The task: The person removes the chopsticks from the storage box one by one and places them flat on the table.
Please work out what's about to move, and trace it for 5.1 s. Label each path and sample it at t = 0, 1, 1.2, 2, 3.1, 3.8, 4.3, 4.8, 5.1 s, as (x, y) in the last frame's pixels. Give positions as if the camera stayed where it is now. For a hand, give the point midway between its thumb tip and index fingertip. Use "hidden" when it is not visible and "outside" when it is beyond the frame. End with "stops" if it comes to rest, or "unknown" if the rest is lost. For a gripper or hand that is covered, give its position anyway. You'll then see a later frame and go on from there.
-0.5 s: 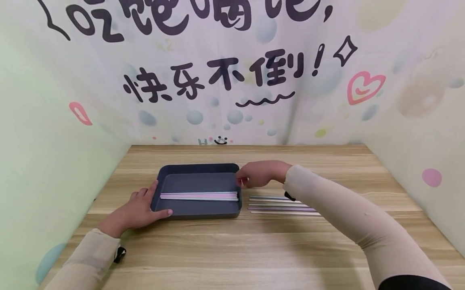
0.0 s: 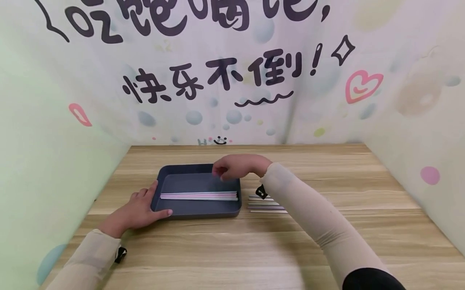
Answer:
right hand: (218, 177) (198, 182) (195, 189) (194, 203) (193, 203) (193, 203) (193, 201) (191, 197) (191, 193)

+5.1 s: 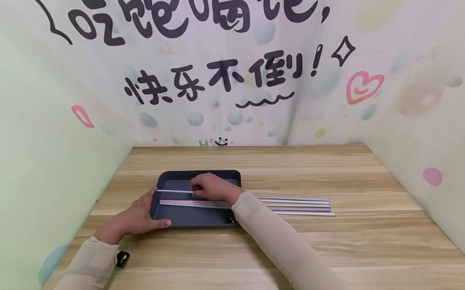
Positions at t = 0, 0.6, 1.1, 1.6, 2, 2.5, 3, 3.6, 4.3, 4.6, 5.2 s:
light blue chopstick: (195, 193) (196, 184) (199, 175) (211, 174) (232, 180) (265, 181) (280, 187) (286, 191) (287, 193) stops
right hand: (192, 193) (191, 184) (195, 174) (208, 171) (230, 179) (264, 182) (281, 188) (286, 191) stops

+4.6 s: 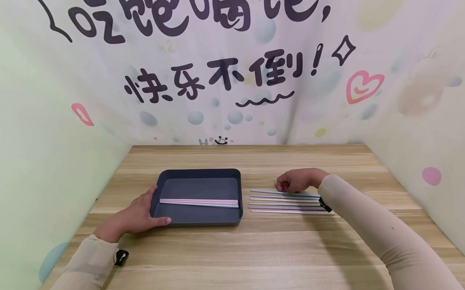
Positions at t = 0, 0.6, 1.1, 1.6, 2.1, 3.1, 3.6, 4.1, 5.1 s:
right hand: (287, 192) (287, 193) (280, 185) (245, 180) (213, 183) (195, 195) stops

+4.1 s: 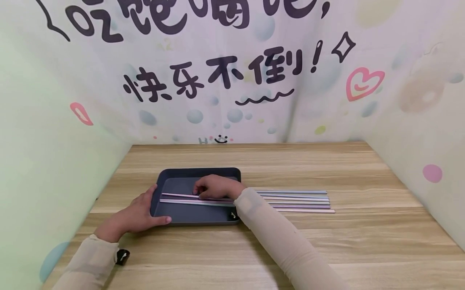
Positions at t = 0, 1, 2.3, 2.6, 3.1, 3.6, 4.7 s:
pink chopstick: (199, 197) (199, 195) (203, 174) (215, 177) (255, 182) (276, 184) (286, 188)
right hand: (197, 196) (197, 195) (201, 175) (217, 179) (255, 183) (278, 185) (286, 188)

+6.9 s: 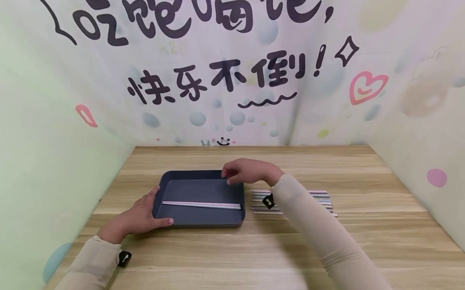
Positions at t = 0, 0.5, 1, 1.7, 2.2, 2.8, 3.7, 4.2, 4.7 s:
pink chopstick: (201, 204) (201, 204) (201, 204) (203, 200) (203, 197) (202, 196) (201, 186) (209, 172) (244, 171)
right hand: (226, 181) (204, 184) (194, 197) (199, 198) (199, 197) (199, 196) (199, 186) (208, 174) (245, 173)

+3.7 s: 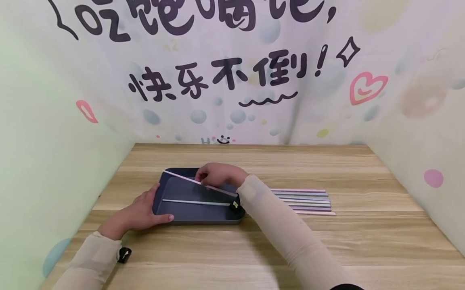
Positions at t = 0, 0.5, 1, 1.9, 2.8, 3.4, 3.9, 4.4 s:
pink chopstick: (201, 184) (210, 170) (245, 170) (287, 180) (289, 186) stops
right hand: (200, 184) (209, 172) (245, 172) (288, 182) (290, 186) stops

